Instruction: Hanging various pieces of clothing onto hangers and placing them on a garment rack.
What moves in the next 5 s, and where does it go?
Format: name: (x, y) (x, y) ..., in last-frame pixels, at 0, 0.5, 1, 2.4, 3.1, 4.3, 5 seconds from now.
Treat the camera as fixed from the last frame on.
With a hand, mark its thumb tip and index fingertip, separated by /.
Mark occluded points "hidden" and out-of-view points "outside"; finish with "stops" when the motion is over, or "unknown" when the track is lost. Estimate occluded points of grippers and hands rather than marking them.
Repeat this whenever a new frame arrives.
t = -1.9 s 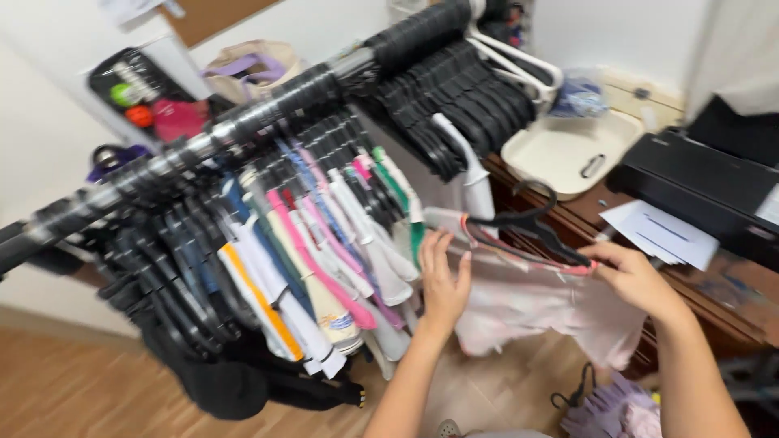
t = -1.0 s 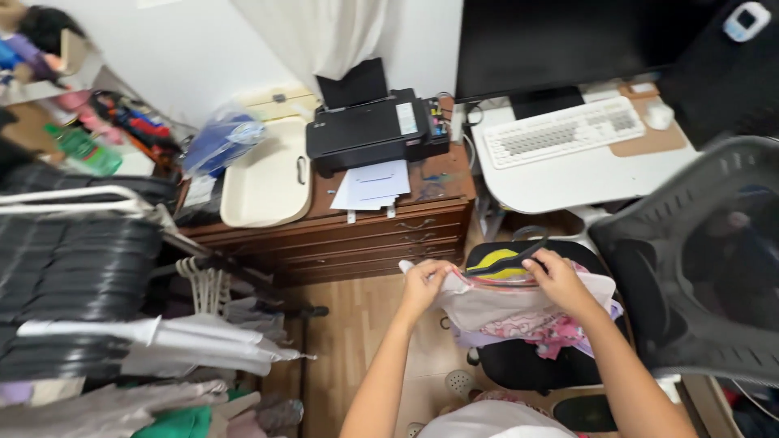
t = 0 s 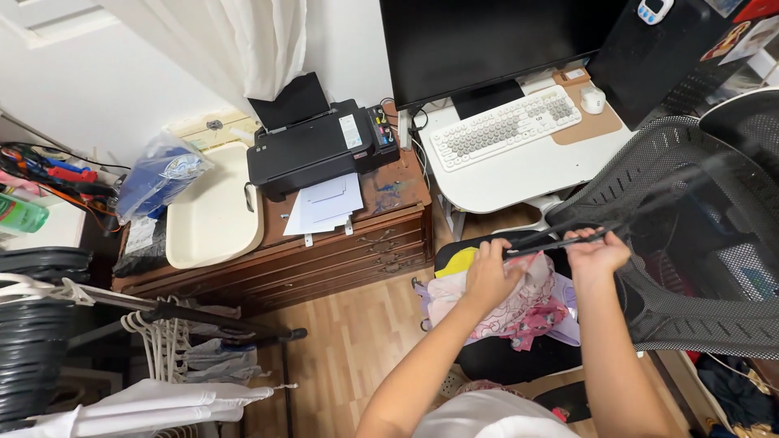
pale pink underwear with coral trim: (511, 298) (499, 298) (464, 280) stops
black plastic hanger: (596, 231) (539, 198) (387, 168) outside hidden hidden hidden
pale underwear with green waistband: hidden hidden hidden outside outside (454, 333) (478, 310)
black plastic hanger: hidden hidden hidden hidden outside (457, 299) (484, 269)
left hand: (526, 268)/(510, 251) (483, 245)/(483, 246) (413, 254)/(414, 246) outside outside (381, 344)/(385, 334) (398, 292)/(404, 286)
right hand: (611, 233)/(602, 233) (507, 276)/(507, 268) (459, 257)/(446, 250) outside outside (463, 290)/(463, 284) (499, 259)/(501, 256)

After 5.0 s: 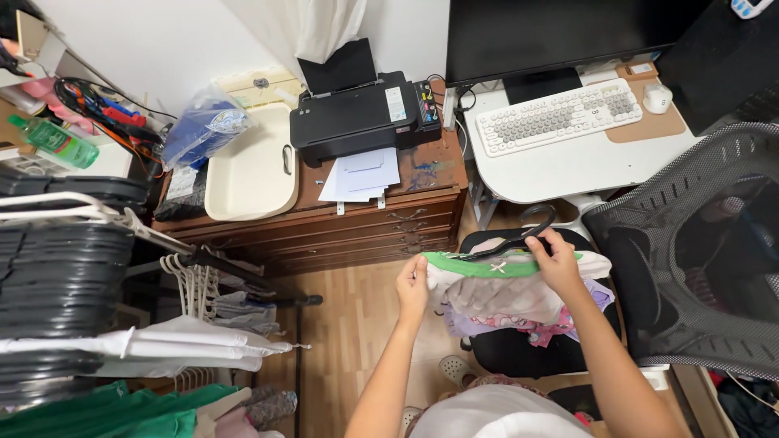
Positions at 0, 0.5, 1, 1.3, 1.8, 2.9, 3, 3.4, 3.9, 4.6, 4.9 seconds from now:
pale underwear with green waistband: (499, 286) (507, 284) (515, 291) (517, 295) (515, 292) (516, 292) (514, 294) (529, 288) (562, 315) stops
black plastic hanger: (511, 247) (550, 237) (552, 234) (548, 239) (545, 239) (601, 246) (614, 247) (659, 250) (596, 218) (286, 273) outside
left hand: (422, 259)/(428, 254) (442, 252)/(445, 251) (466, 264)/(468, 267) (506, 276)/(486, 288) (508, 275)/(497, 291) (491, 290)/(481, 299) (490, 275)/(484, 281) (534, 250)/(527, 249) (562, 285)/(562, 241) (291, 315)/(294, 291) (211, 426)/(200, 411)
right hand: (528, 239)/(530, 236) (569, 230)/(567, 231) (579, 211)/(568, 217) (552, 199)/(556, 212) (545, 209)/(552, 229) (627, 219)/(608, 243) (627, 206)/(608, 234) (703, 203)/(675, 235) (661, 188)/(635, 206) (415, 246)/(400, 242) (218, 376)/(198, 360)

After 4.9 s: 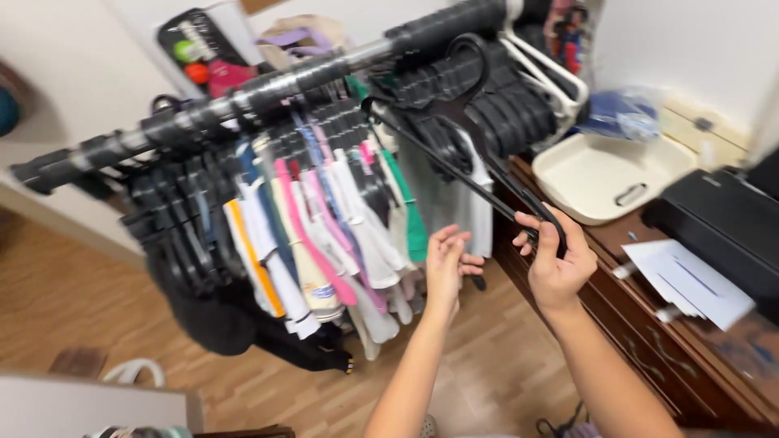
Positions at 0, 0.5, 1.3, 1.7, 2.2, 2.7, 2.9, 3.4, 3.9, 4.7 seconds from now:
black plastic hanger: (456, 134) (443, 111) (402, 106) hidden hidden hidden hidden hidden hidden hidden
green underwear: (410, 219) (410, 219) (410, 219) (434, 210) (507, 290) (605, 421) outside outside outside outside
black plastic hanger: hidden hidden hidden (407, 117) (528, 228) (677, 408) outside outside outside (447, 156)
left hand: (455, 240)/(453, 228) (419, 245)/(421, 236) (415, 257)/(421, 254) (418, 263)/(425, 259) (447, 255)/(448, 237) (601, 348)/(605, 345) (610, 322)/(612, 324) outside outside (437, 264)/(444, 248)
right hand: (543, 222)/(541, 203) (517, 173)/(516, 166) (407, 142)/(401, 128) (412, 148)/(413, 137) (582, 297)/(549, 266) (675, 423)/(675, 403) outside outside outside (522, 265)/(524, 254)

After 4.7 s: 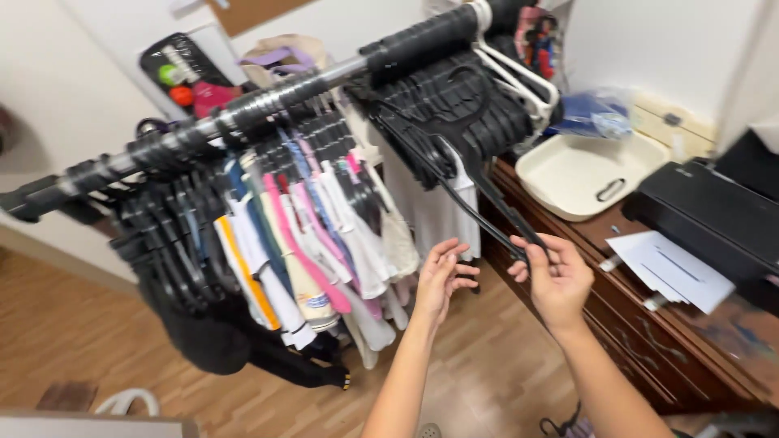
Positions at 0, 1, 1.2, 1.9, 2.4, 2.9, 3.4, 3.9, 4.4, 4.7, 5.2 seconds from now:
black plastic hanger: (456, 152) (393, 123) (393, 123) hidden hidden hidden hidden hidden hidden hidden hidden
cream underwear: (397, 237) (397, 237) (397, 237) (417, 232) (485, 261) (574, 376) outside outside outside stops
black plastic hanger: hidden hidden hidden (387, 118) (469, 176) (650, 337) outside outside outside (732, 418) (506, 195)
left hand: (451, 255)/(456, 241) (402, 276)/(412, 273) (406, 281)/(416, 278) (417, 283)/(427, 282) (431, 274)/(433, 265) (564, 310)/(567, 292) (670, 382)/(673, 379) outside outside (700, 392)/(704, 387) (463, 263)/(470, 244)
right hand: (534, 247)/(535, 237) (399, 159)/(388, 148) (398, 160)/(389, 157) (393, 156)/(403, 150) (513, 234)/(515, 201) (719, 409)/(704, 381) outside outside outside outside (574, 291)/(571, 277)

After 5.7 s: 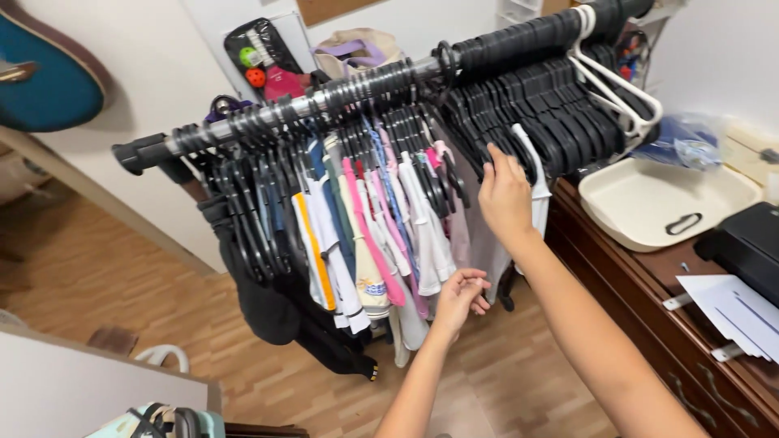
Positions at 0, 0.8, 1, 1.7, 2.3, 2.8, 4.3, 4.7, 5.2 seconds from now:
black plastic hanger: (469, 128) (451, 116) (451, 116) hidden hidden hidden hidden hidden hidden
light pink underwear: (458, 219) (458, 219) (458, 219) (458, 148) (511, 230) (614, 376) outside stops
black plastic hanger: hidden hidden hidden (471, 146) (542, 167) (655, 330) outside (697, 280) (486, 149)
left hand: (477, 280)/(481, 274) (473, 284)/(479, 281) (471, 285)/(477, 281) (469, 284)/(476, 282) (489, 286)/(495, 284) (575, 298)/(561, 279) outside (660, 295)/(672, 296) (476, 260)/(479, 250)
right hand: (488, 164)/(490, 146) (454, 146)/(470, 122) (466, 154)/(472, 119) (447, 130)/(461, 138) (578, 224)/(588, 225) (704, 401)/(699, 371) outside (762, 416)/(756, 374) (518, 223)/(517, 187)

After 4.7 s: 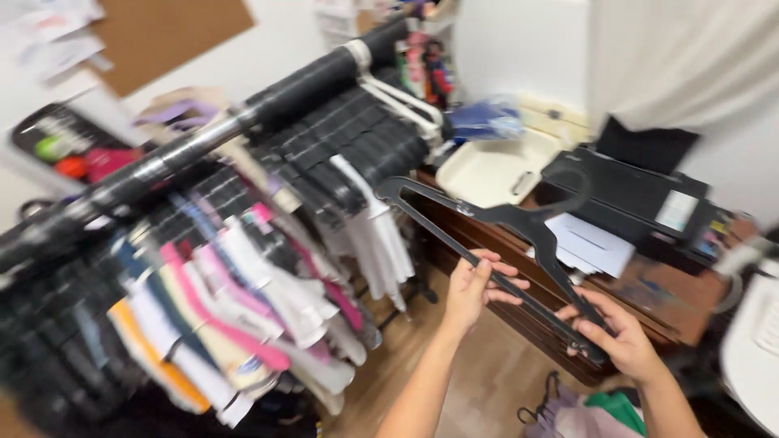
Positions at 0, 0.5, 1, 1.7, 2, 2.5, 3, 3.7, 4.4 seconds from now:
black plastic hanger: (511, 237) (295, 190) (266, 175) (280, 139) (332, 183) (317, 173) (323, 160) hidden hidden
hot pink underwear: (341, 298) (341, 298) (341, 298) (341, 298) (341, 298) (341, 298) (296, 198) (437, 308) (489, 324)
black plastic hanger: hidden hidden hidden hidden hidden hidden (282, 166) (446, 224) (606, 325)
left hand: (485, 261)/(496, 258) (340, 288)/(343, 276) (333, 296)/(341, 290) (305, 154)/(267, 140) (319, 160)/(275, 142) (327, 147)/(290, 127) (262, 171)/(266, 158) (376, 241)/(373, 229) (514, 300)/(525, 289)
right hand: (584, 325)/(573, 292) (355, 244)/(342, 213) (301, 210)/(299, 185) (302, 187)/(294, 171) (331, 173)/(335, 175) (325, 176)/(337, 177) (301, 192)/(305, 174) (525, 255)/(535, 267) (720, 388)/(718, 386)

